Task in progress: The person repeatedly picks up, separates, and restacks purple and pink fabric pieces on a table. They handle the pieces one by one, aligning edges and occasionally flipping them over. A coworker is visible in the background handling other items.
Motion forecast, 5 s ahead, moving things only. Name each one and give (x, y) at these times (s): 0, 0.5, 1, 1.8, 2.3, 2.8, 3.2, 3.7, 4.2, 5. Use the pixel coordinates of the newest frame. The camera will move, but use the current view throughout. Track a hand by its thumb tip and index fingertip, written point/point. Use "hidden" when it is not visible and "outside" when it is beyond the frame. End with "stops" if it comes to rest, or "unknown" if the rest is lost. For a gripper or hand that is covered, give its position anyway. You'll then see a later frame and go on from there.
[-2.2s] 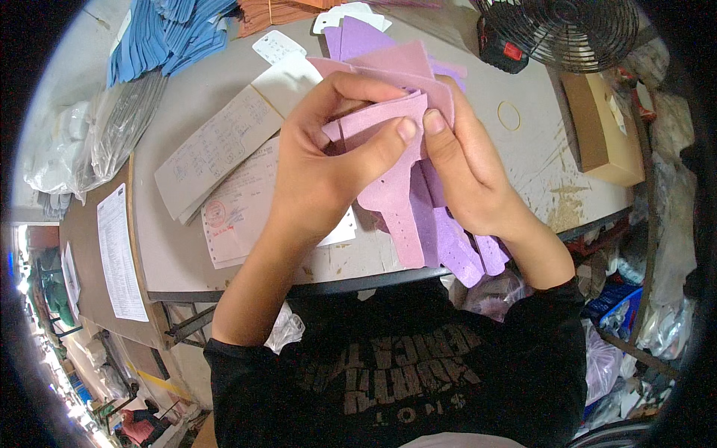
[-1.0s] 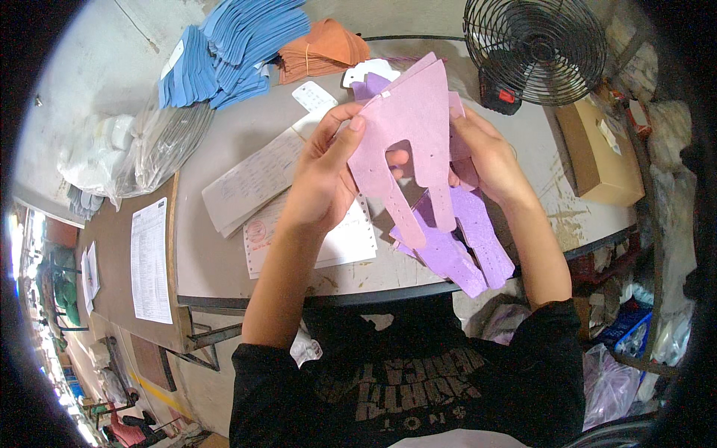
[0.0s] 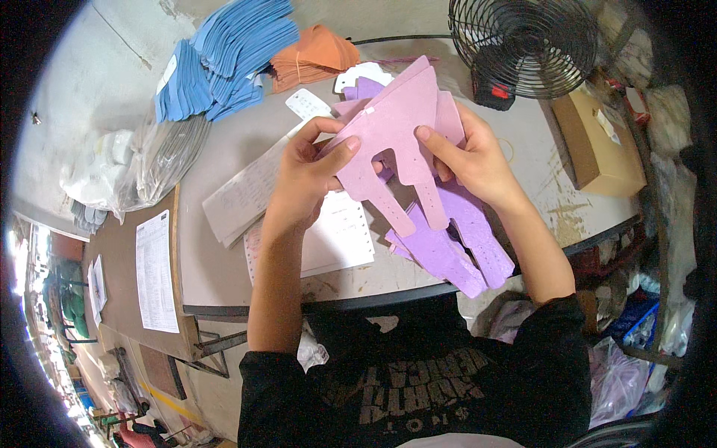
stack of pink and purple fabric pieces: (398, 125) (395, 127) (397, 126) (402, 131) (407, 136) (373, 140) (381, 120) (362, 138) (365, 138) (386, 142)
pink-backed purple fabric piece: hidden hidden hidden hidden hidden (459, 79) (462, 74) (467, 67) (448, 83) (433, 95)
left hand: (354, 140)/(349, 134) (335, 130)/(351, 128) (331, 126)/(344, 123) (331, 120)/(359, 119) (361, 132)/(386, 129) (365, 145)/(371, 126) (353, 135)/(377, 123) (323, 120)/(358, 121) (327, 124)/(355, 116) (338, 129)/(361, 132)
right hand: (417, 130)/(413, 110) (425, 123)/(429, 100) (435, 115)/(442, 96) (451, 111)/(452, 84) (434, 122)/(433, 92) (455, 106)/(459, 76) (389, 202)/(379, 145) (486, 90)/(478, 66) (476, 103)/(465, 74) (416, 140)/(436, 134)

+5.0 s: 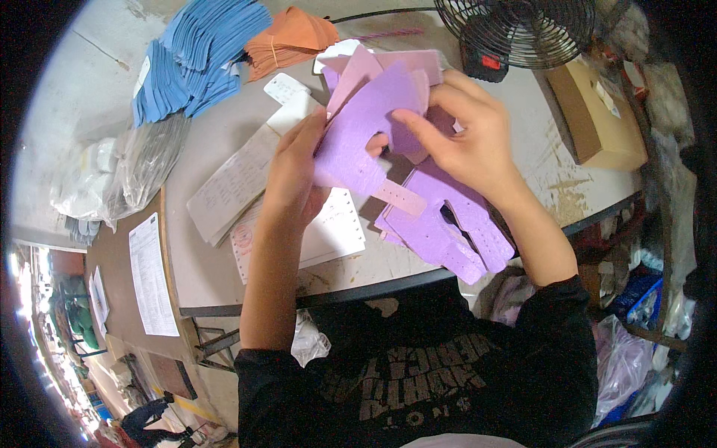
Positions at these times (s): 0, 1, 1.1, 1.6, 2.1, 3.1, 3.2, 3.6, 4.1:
stack of pink and purple fabric pieces: (370, 121) (314, 117) (317, 121) (367, 188) (415, 117) (423, 121) (420, 117) (396, 106) (388, 108)
pink-backed purple fabric piece: (417, 67) (408, 234) (448, 200) hidden hidden hidden hidden hidden hidden
left hand: (317, 111)/(343, 113) (271, 96)/(303, 97) (272, 92)/(312, 97) (342, 136)/(390, 101) (375, 106)/(415, 98) (365, 127)/(402, 110) (374, 131)/(410, 114) (351, 107)/(378, 105) (331, 103)/(369, 107)
right hand: (401, 117)/(423, 109) (417, 225)/(402, 205) (446, 163)/(421, 154) (397, 182)/(392, 153) (453, 96)/(456, 60) (463, 83)/(449, 58) (462, 84)/(449, 57) (435, 99)/(424, 71) (427, 109)/(417, 76)

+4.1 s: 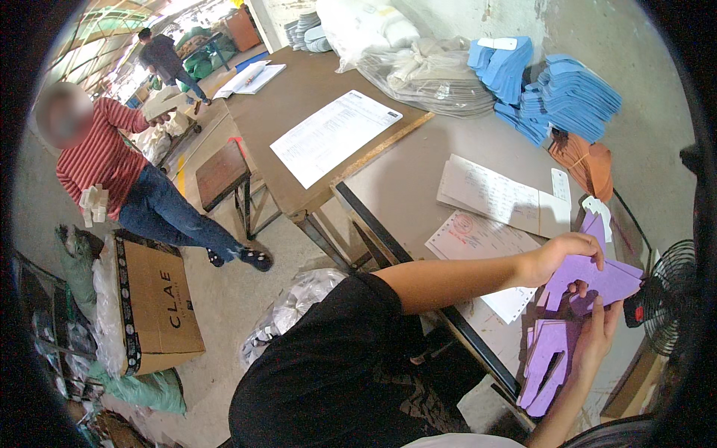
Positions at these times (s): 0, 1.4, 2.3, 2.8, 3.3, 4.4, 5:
left hand: (593, 246)/(597, 269) (593, 247)/(598, 268) (593, 244)/(602, 272) (592, 244)/(602, 272) (592, 242)/(601, 272) (596, 251)/(615, 256) (601, 265)/(611, 265)

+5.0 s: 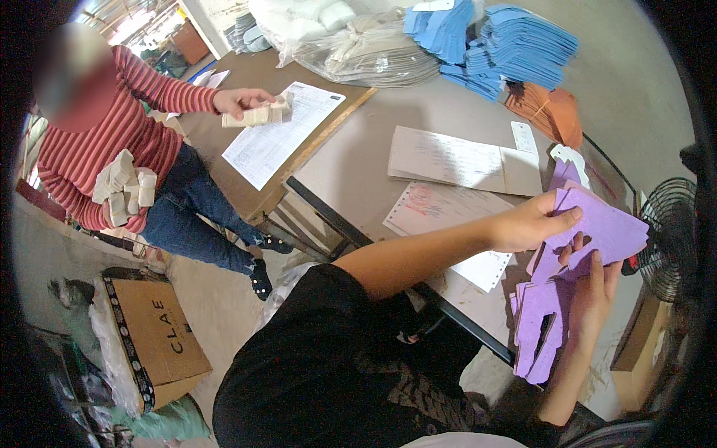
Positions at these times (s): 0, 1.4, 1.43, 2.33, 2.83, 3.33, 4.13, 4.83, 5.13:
stack of pink and purple fabric pieces: (594, 230) (583, 214) (581, 211) (579, 216) (600, 234) (609, 285) (556, 320) stops
bunch of purple fabric cutouts: (565, 176) (565, 176) (565, 176) (565, 176) (565, 176) (565, 176) (565, 176) (560, 203) (572, 195)
left hand: (580, 216)/(592, 214) (574, 229)/(589, 185) (574, 225)/(589, 184) (572, 209)/(585, 180) (572, 205)/(587, 204) (546, 183)/(552, 178) (542, 193)/(550, 186) (537, 215)/(547, 187) (552, 210)/(564, 179)
right hand: (600, 252)/(608, 229) (580, 259)/(584, 230) (578, 259)/(582, 230) (579, 260)/(582, 232) (617, 263)/(622, 239) (645, 291)/(645, 247) (574, 311)/(560, 313) (547, 238)/(561, 203) (568, 223)/(581, 199)

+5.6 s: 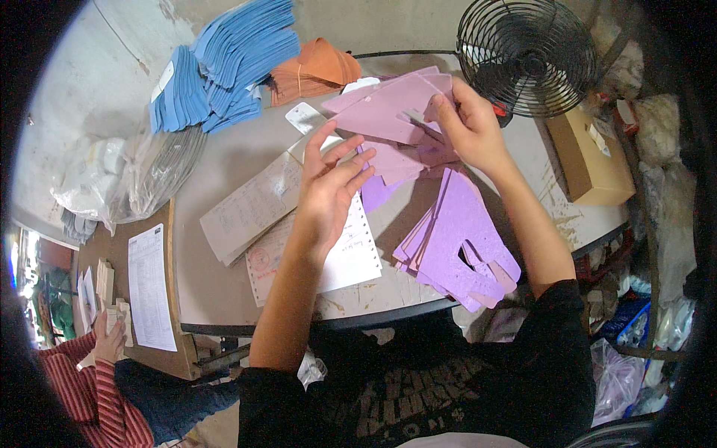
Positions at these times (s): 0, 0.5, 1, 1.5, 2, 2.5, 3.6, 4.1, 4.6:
bunch of purple fabric cutouts: (392, 106) (380, 127) (371, 142) (360, 141) (368, 139) (407, 91) (412, 100) (406, 119) (401, 131)
purple U-shaped fabric piece: hidden hidden hidden (341, 154) (352, 156) (335, 126) (325, 140) (327, 143) (332, 141)
left hand: (351, 156)/(336, 126) (338, 135)/(352, 128) (334, 134)/(348, 112) (332, 135)/(351, 114) (342, 139)/(355, 112) (326, 136)/(332, 110) (322, 152)/(325, 124) (323, 152)/(316, 127) (319, 144)/(319, 124)
right hand: (433, 100)/(429, 93) (409, 129)/(396, 118) (397, 188)/(374, 141) (401, 180)/(386, 147) (407, 170)/(393, 137) (431, 118)/(430, 91) (425, 119)/(426, 91) (417, 150)/(411, 127) (413, 168)/(406, 136)

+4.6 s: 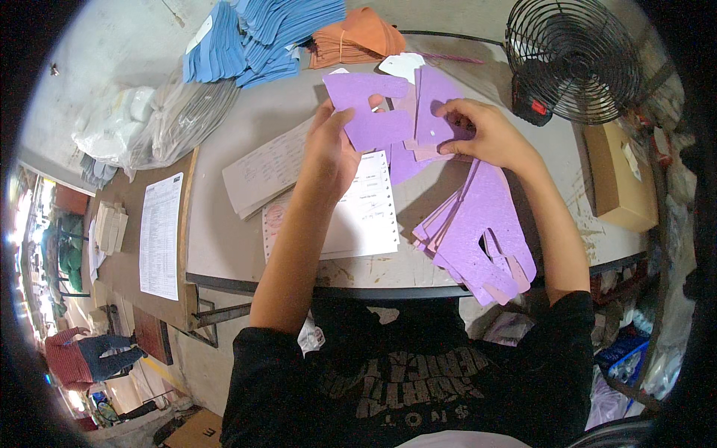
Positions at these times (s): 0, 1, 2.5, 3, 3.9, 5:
bunch of purple fabric cutouts: (439, 110) (438, 99) (432, 116) (433, 120) (469, 79) (475, 72)
purple U-shaped fabric piece: (367, 109) (365, 97) (381, 120) (338, 104) (314, 101) (309, 117)
pink U-shaped fabric piece: (412, 134) (412, 134) (417, 163) (370, 128) (366, 107) hidden
left hand: (354, 109)/(356, 90) (347, 100)/(360, 92) (397, 141)/(383, 133) (331, 101)/(344, 95) (298, 98)/(314, 81) (272, 88)/(307, 82)
right hand: (446, 149)/(444, 115) (449, 132)/(440, 93) (458, 147)/(451, 126) (460, 150)/(452, 126) (489, 83)/(478, 80) (490, 86)/(482, 67)

